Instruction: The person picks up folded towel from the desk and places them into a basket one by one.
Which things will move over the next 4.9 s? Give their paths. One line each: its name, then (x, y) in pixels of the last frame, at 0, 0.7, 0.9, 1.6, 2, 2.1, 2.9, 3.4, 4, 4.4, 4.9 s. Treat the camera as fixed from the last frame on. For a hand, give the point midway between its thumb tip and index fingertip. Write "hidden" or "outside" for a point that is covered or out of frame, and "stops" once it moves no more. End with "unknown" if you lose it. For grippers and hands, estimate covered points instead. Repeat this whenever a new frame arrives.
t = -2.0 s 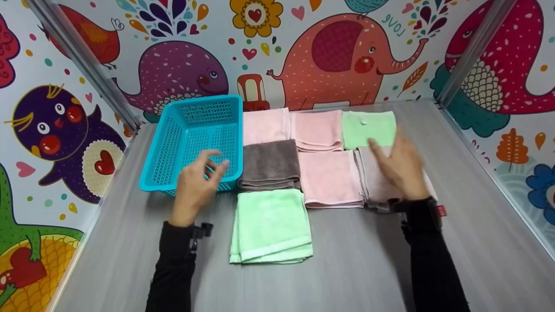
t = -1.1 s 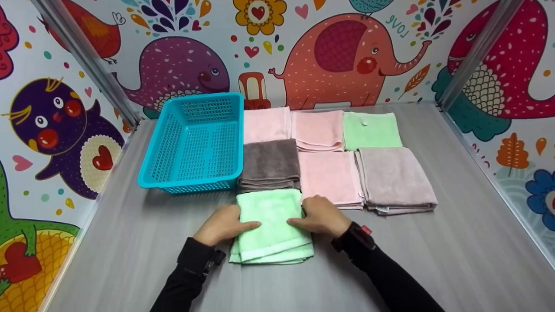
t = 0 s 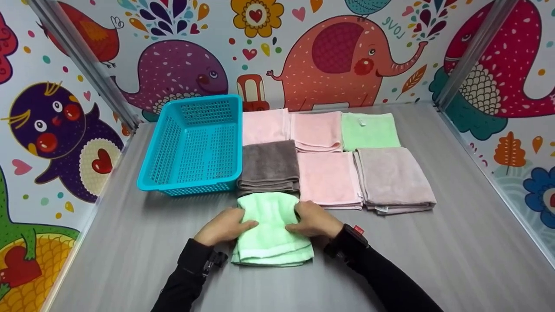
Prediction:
light green folded towel: (272, 228) (278, 212) (280, 199) (263, 166) (233, 129) (226, 123) (207, 116) (210, 134) (207, 142) stops
left hand: (249, 229) (252, 218) (252, 206) (240, 166) (201, 125) (193, 120) (185, 123) (191, 141) (189, 150) (188, 148) (194, 151)
right hand: (293, 229) (299, 212) (300, 199) (284, 170) (257, 136) (249, 126) (226, 109) (220, 128) (229, 149) (230, 149) (227, 144)

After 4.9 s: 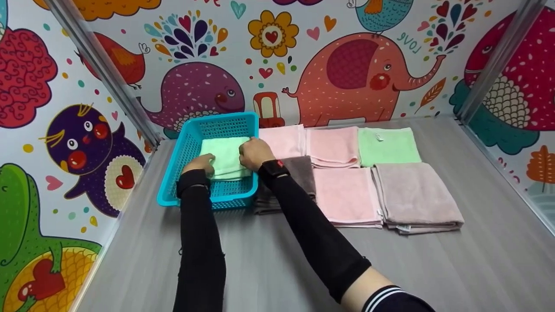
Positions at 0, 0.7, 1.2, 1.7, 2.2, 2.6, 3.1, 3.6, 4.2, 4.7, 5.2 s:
dark gray-brown folded towel: (299, 174) (299, 174) (299, 174) (283, 192) (281, 192) (278, 201) (280, 224) (282, 248) (289, 252) stops
left hand: (212, 167) (228, 156) (232, 189) (239, 214) (239, 209) (239, 208) (239, 207) (238, 207) (241, 231) (258, 239) (264, 231)
right hand: (243, 160) (266, 147) (278, 164) (281, 187) (281, 192) (282, 202) (285, 223) (289, 248) (293, 213) (302, 217) (303, 217)

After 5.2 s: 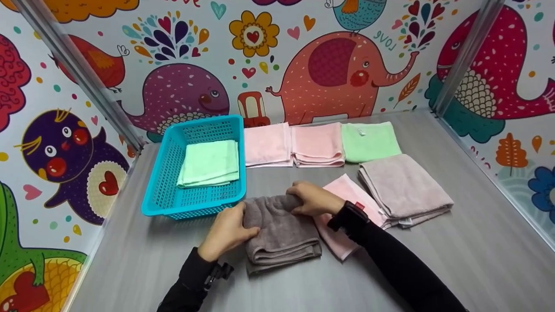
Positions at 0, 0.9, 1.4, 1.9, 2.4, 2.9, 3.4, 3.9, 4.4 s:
dark gray-brown folded towel: (281, 231) (275, 193) (274, 192) (271, 186) (247, 156) (216, 141) (208, 146) (207, 160) (211, 160)
left hand: (254, 227) (242, 196) (242, 195) (240, 186) (211, 156) (193, 144) (191, 152) (191, 166) (195, 172)
right hand: (292, 212) (294, 172) (295, 172) (293, 167) (269, 135) (242, 119) (233, 133) (222, 162) (221, 167)

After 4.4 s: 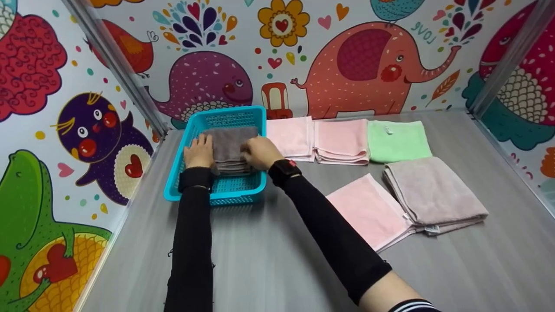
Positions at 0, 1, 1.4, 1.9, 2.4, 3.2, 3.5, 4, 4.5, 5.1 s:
light pink folded towel: (370, 212) (370, 212) (370, 212) (370, 212) (364, 219) (354, 210) (349, 205) (346, 198) (335, 201) (313, 204)
left hand: (216, 161) (232, 168) (236, 162) (251, 200) (250, 199) (255, 197) stops
right hand: (241, 158) (243, 156) (257, 143) (329, 168) (355, 202) (349, 193) (347, 189) (344, 193) (329, 200) (307, 204)

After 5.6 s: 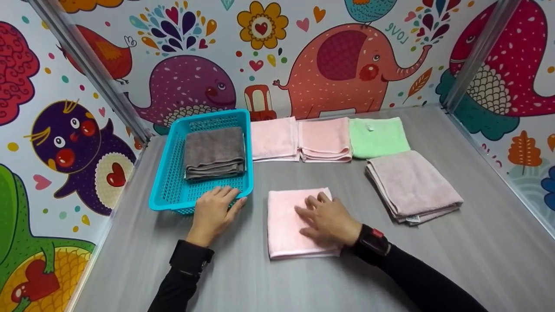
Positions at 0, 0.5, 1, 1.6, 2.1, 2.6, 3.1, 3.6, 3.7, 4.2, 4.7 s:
light pink folded towel: (302, 223) (304, 228) (305, 227) (305, 229) (305, 228) (304, 229) (305, 228) (304, 218) (303, 219) (289, 191) (251, 155)
left hand: (243, 200) (258, 204) (273, 226) (278, 234) (279, 232) (279, 232) (280, 232) (278, 222) (277, 222) (261, 194) (221, 164)
right hand: (297, 223) (301, 224) (328, 212) (324, 223) (324, 224) (325, 224) (325, 224) (327, 212) (328, 212) (312, 186) (273, 152)

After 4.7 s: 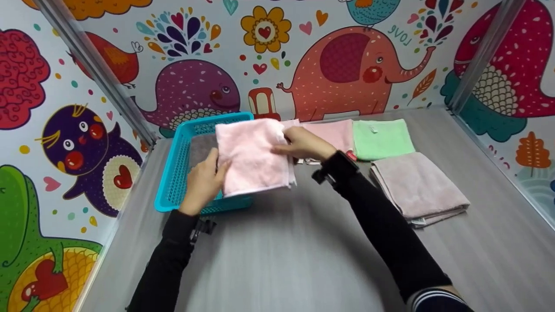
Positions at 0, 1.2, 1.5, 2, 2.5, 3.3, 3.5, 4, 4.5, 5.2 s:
light pink folded towel: (254, 157) (215, 139) (217, 144) (218, 148) stops
left hand: (225, 166) (194, 149) (199, 154) (205, 157) (201, 157) (203, 158) (202, 158) (201, 157) (210, 157) (232, 202)
right hand: (276, 154) (238, 138) (239, 137) (237, 148) (239, 155) (239, 155) (238, 153) (236, 151) (241, 142) (270, 154)

